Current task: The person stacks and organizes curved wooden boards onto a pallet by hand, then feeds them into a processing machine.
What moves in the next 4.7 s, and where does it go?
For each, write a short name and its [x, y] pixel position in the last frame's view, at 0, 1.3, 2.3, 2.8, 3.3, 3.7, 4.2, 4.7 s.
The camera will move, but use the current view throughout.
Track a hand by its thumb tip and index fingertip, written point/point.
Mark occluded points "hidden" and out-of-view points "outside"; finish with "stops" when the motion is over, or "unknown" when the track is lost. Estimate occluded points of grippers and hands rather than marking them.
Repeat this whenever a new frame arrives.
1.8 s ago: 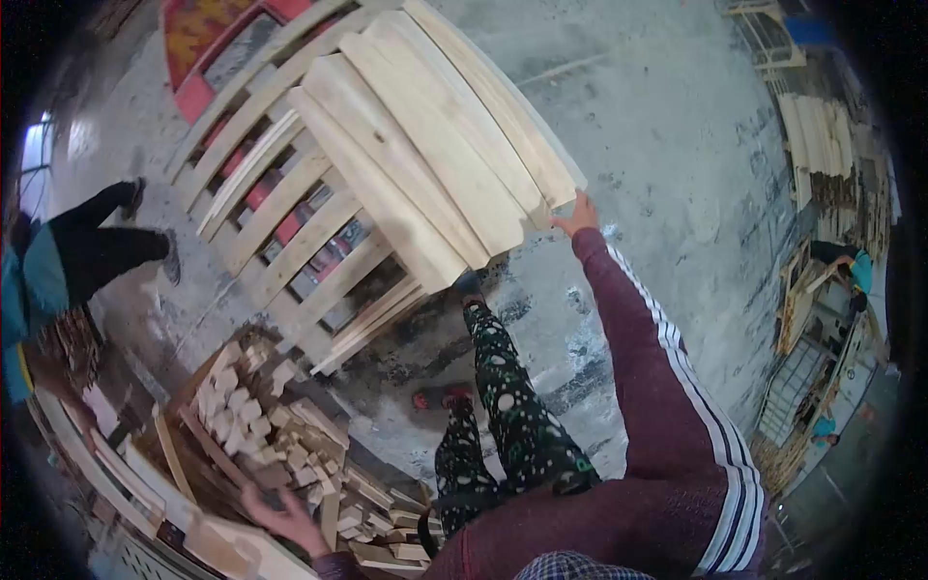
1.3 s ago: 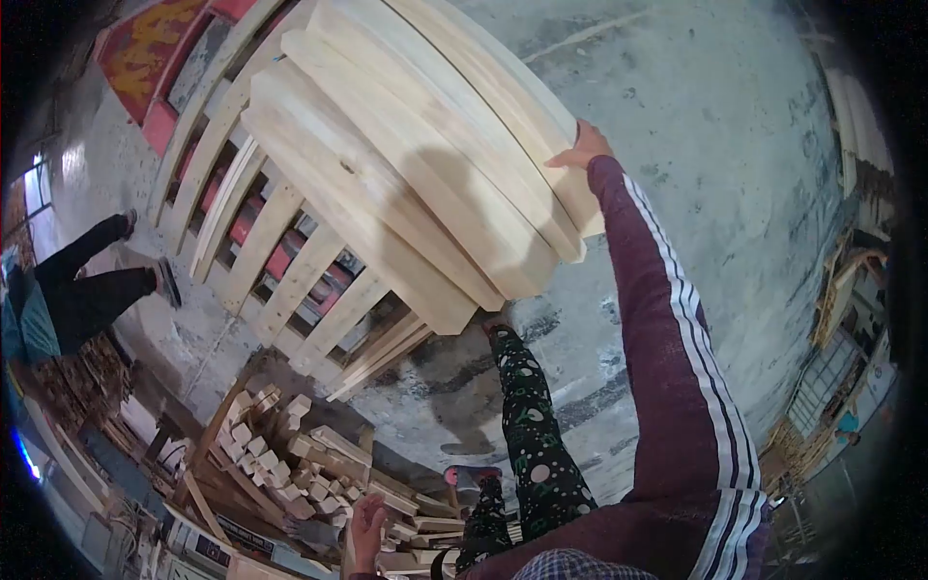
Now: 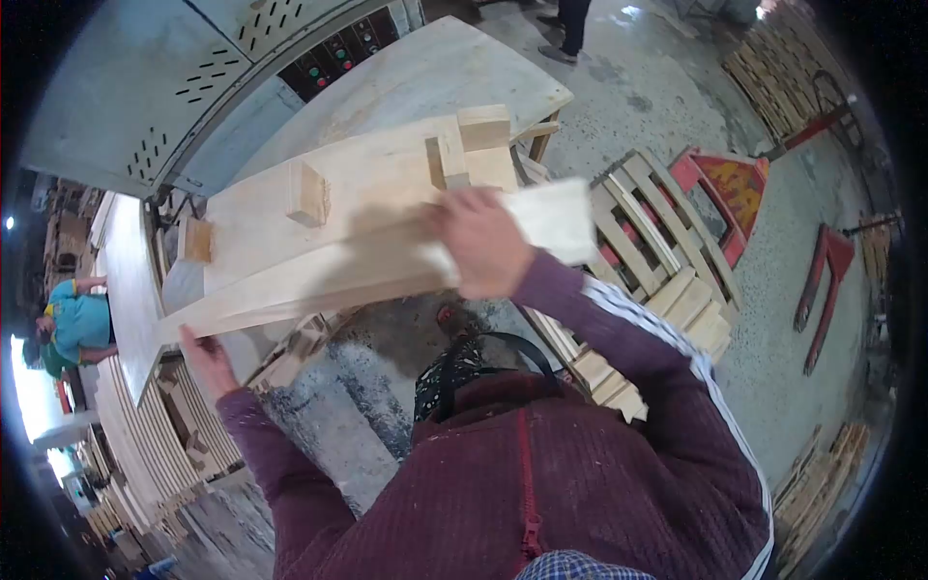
wooden jig with support blocks and end stop: [341, 210] [287, 212] [380, 118] [412, 54] [431, 54] stops
curved pale wooden board: [384, 261] [267, 224] [367, 95] [409, 30] [421, 34] stops
left hand: [187, 328]/[191, 320] [180, 271]/[179, 273] [249, 213]/[247, 215] [301, 119]/[304, 124] [291, 160]/[273, 172] [285, 347]/[247, 360] [302, 376]/[249, 350] [302, 372]/[249, 345]
right hand: [464, 263]/[433, 213] [420, 203]/[398, 139] [529, 62]/[500, 30] outside [509, 67]/[528, 38] [421, 244]/[426, 186] [404, 241]/[430, 177] [404, 238]/[432, 171]

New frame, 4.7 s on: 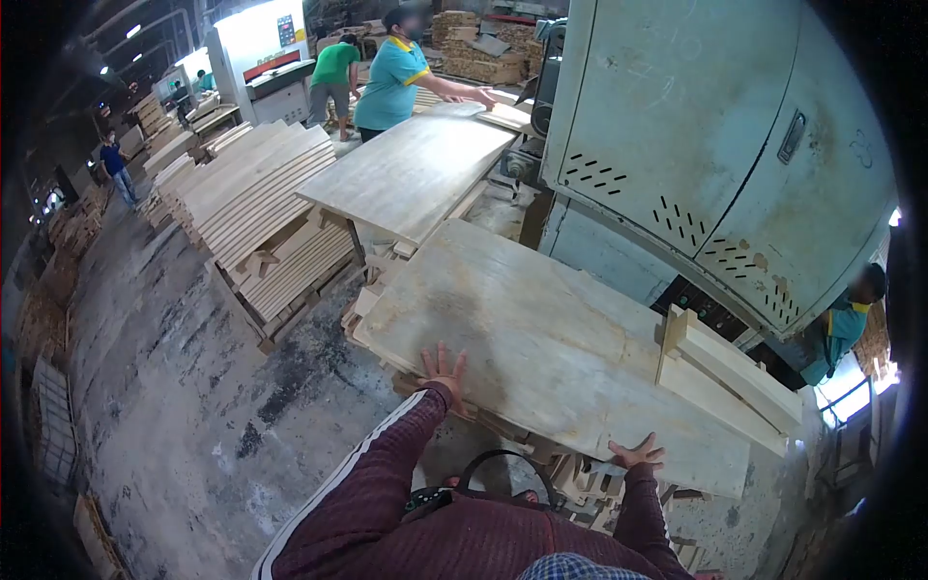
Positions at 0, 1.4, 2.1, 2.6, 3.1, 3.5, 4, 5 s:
wooden jig with support blocks and end stop: [508, 116] [508, 116] [508, 116] [508, 116] [505, 235] [565, 290] [660, 373] [691, 417]
left hand: [466, 416]/[464, 351] [463, 415]/[464, 350] [462, 414]/[464, 350] [464, 415]/[463, 350] [521, 307]/[506, 262] [583, 335]/[577, 311] [679, 399]/[672, 380] [670, 539]/[681, 527]
right hand: [610, 448]/[657, 436] [610, 446]/[657, 434] [609, 446]/[657, 434] [608, 446]/[656, 434] [603, 441]/[653, 432] [602, 427]/[647, 418] [574, 566]/[594, 573] outside

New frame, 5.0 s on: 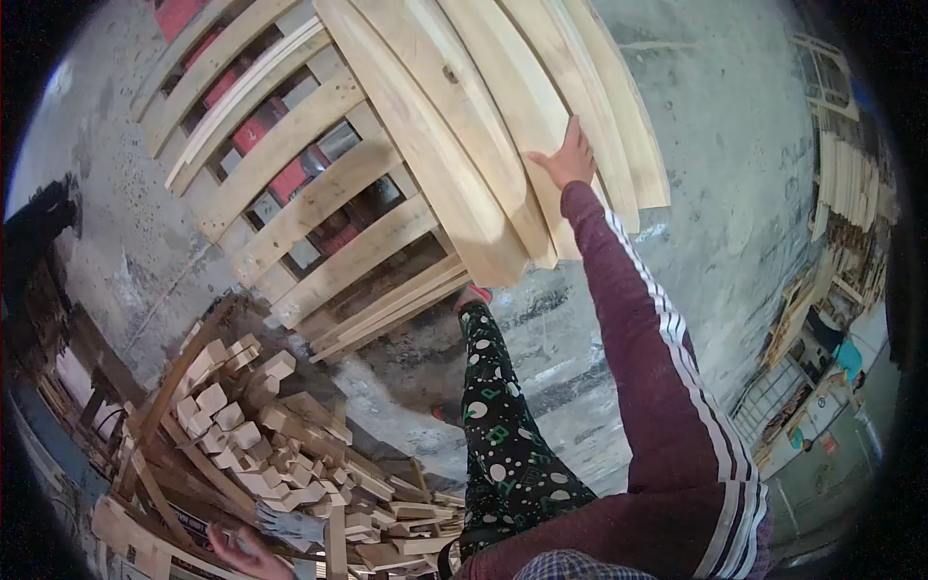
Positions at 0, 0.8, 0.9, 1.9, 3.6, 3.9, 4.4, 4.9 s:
wooden jig with support blocks and end stop: [160, 551] [160, 551] [160, 551] [160, 551] [187, 548] outside stops
curved pale wooden board: [522, 94] outside outside outside [184, 571] outside stops
left hand: [241, 531]/[214, 526] outside outside outside outside outside outside outside
right hand: [531, 156]/[579, 117] outside/[479, 571] outside outside [72, 447]/[70, 450] [113, 545]/[89, 521] outside [335, 570]/[286, 576]

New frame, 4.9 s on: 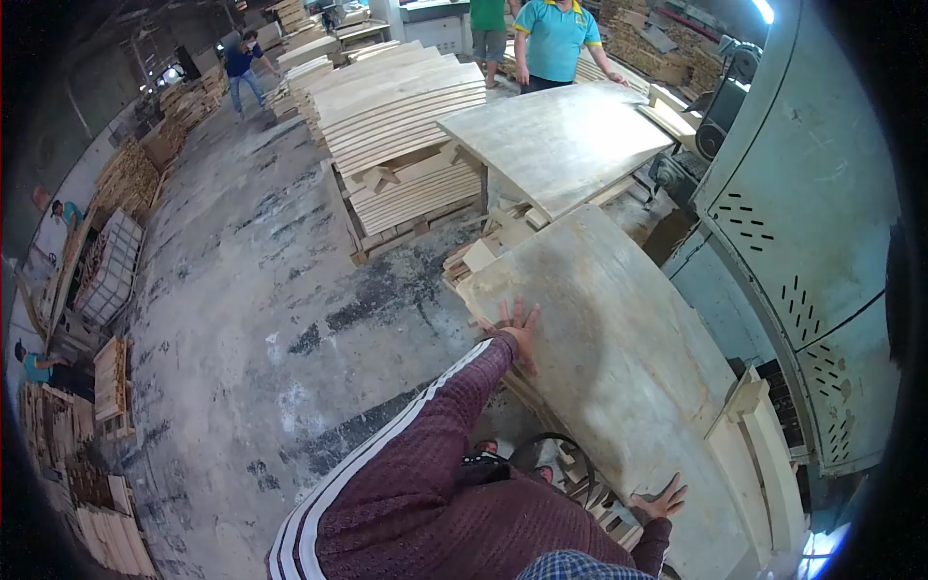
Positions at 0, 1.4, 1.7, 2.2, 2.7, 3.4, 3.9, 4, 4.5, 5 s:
wooden jig with dark-tipped support blocks: [671, 116] [671, 116] [671, 116] [671, 116] [671, 116] [671, 116] [671, 116] [671, 116] [627, 226] [670, 380]

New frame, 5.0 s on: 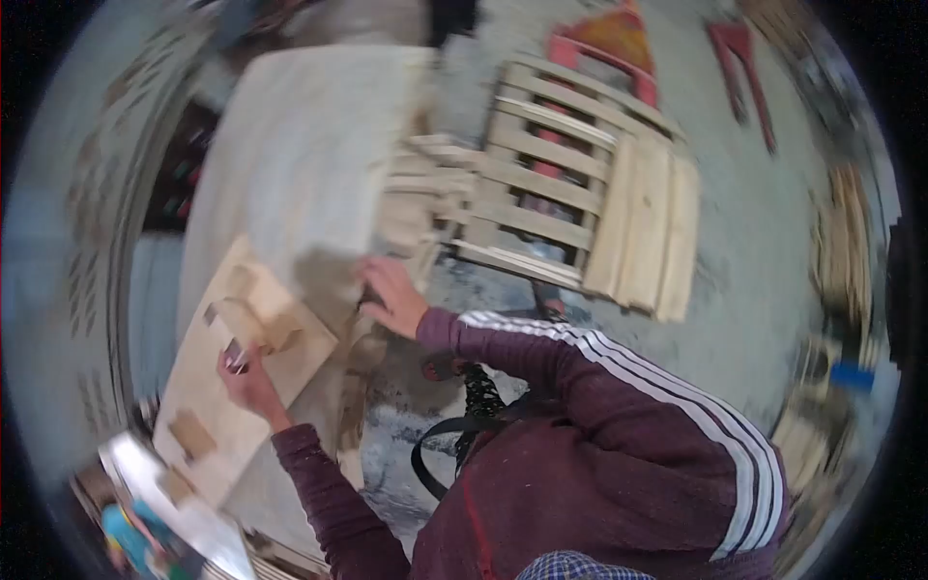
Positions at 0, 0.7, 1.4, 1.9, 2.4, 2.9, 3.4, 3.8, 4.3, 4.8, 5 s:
wooden jig with dark-tipped support blocks: [239, 370] [380, 49] [313, 181] [313, 181] [313, 181] [313, 181] [313, 181] [317, 245] [314, 226] [260, 153] [250, 142]
curved pale wooden board: [655, 232] [669, 202] [670, 211] [694, 127] [383, 295] [196, 263] [259, 198] [245, 262] [265, 232] [229, 124] [224, 116]
left hand: [253, 343]/[231, 351] [514, 76]/[507, 52] [549, 261]/[533, 253] [618, 189]/[597, 195] [282, 458]/[259, 438] [218, 472]/[213, 454] [242, 436]/[244, 422] [257, 421]/[255, 411] [235, 421]/[235, 402] [175, 304]/[185, 295] [167, 290]/[180, 279]
right hand: [369, 315]/[361, 271] [645, 239]/[667, 232] [657, 235]/[663, 241] [643, 196]/[657, 180] [449, 256]/[369, 240] [321, 209]/[242, 204] [337, 177]/[271, 183] [343, 185]/[271, 155] [400, 26]/[428, 23] outside outside

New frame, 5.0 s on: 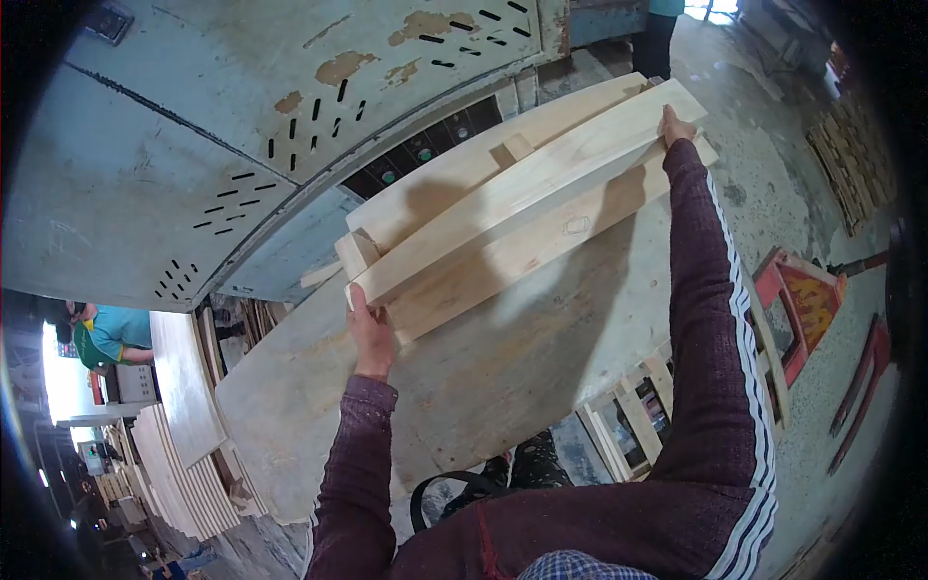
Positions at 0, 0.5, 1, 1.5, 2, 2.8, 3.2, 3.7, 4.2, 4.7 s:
wooden jig with support blocks and end stop: hidden hidden [137, 301] [137, 301] [137, 301] [137, 301] [137, 301] [137, 301] [231, 351] [332, 381]
wooden jig with dark-tipped support blocks: [515, 206] [505, 241] stops
curved pale wooden board: [529, 188] [501, 248] stops
left hand: [350, 289]/[366, 280] [359, 363]/[322, 346] [324, 481]/[301, 472] [325, 482]/[302, 474] [326, 483]/[304, 474] [325, 484]/[303, 476] [325, 483]/[298, 478] [325, 485]/[295, 478] [239, 387]/[217, 382] [394, 425]/[360, 406]
right hand: [660, 105]/[680, 125] [598, 314]/[633, 276] [469, 448]/[493, 402] [440, 467]/[459, 414] [442, 464]/[459, 410] [441, 465]/[458, 412] [440, 466]/[455, 412] [439, 470]/[452, 417] [423, 468]/[440, 415] [499, 495]/[525, 476]

